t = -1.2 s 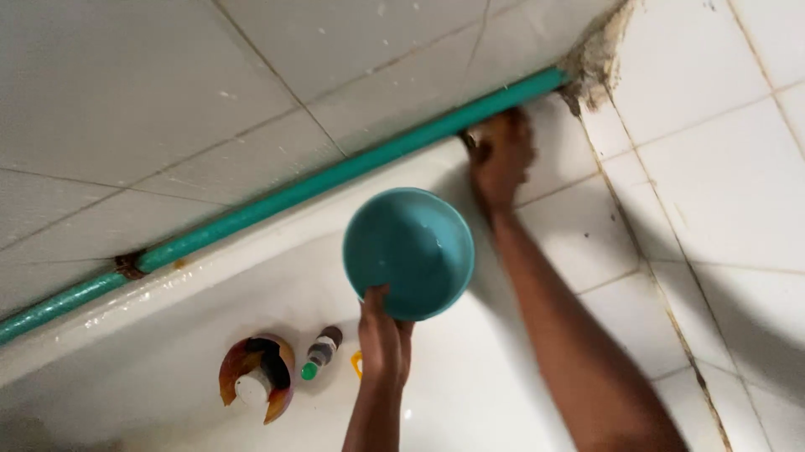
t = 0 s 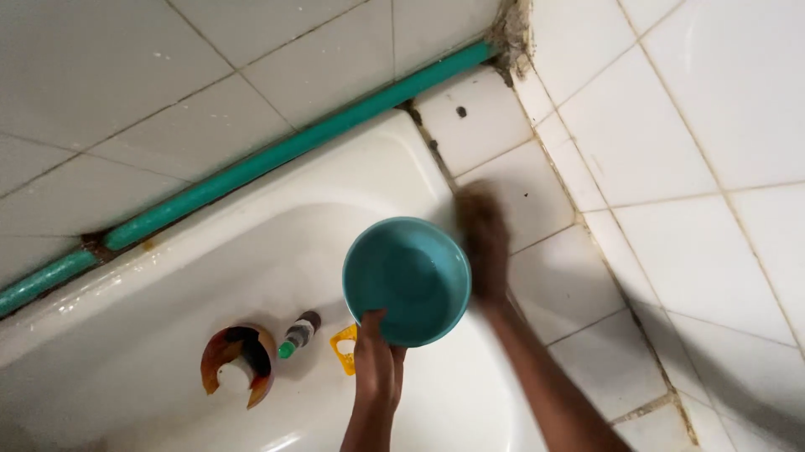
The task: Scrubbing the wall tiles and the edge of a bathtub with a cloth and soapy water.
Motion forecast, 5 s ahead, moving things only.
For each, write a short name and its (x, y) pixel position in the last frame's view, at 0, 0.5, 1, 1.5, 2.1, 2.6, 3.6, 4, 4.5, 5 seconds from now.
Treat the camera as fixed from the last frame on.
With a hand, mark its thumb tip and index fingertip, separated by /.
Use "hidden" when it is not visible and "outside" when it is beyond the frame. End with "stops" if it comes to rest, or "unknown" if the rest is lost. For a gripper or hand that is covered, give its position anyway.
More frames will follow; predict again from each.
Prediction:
teal plastic bowl: (406, 281) (417, 294) (437, 347) (489, 375) (495, 399) (495, 408) (508, 403) (518, 429) outside outside
brown scrubbing cloth: (475, 205) (484, 185) (542, 288) (635, 312) (675, 381) (614, 368) (573, 335) (592, 416) outside hidden
left hand: (378, 305)/(373, 304) (389, 323)/(381, 316) (411, 372)/(399, 357) (465, 403)/(440, 381) (480, 436)/(448, 403) (480, 442)/(449, 407) (488, 440)/(459, 405) outside/(461, 417) outside outside
right hand: (485, 220)/(490, 192) (480, 201)/(471, 179) (549, 299)/(548, 275) (617, 336)/(630, 308) (683, 395)/(679, 363) (616, 386)/(612, 358) (562, 352)/(577, 331) (580, 405)/(585, 404) outside unknown

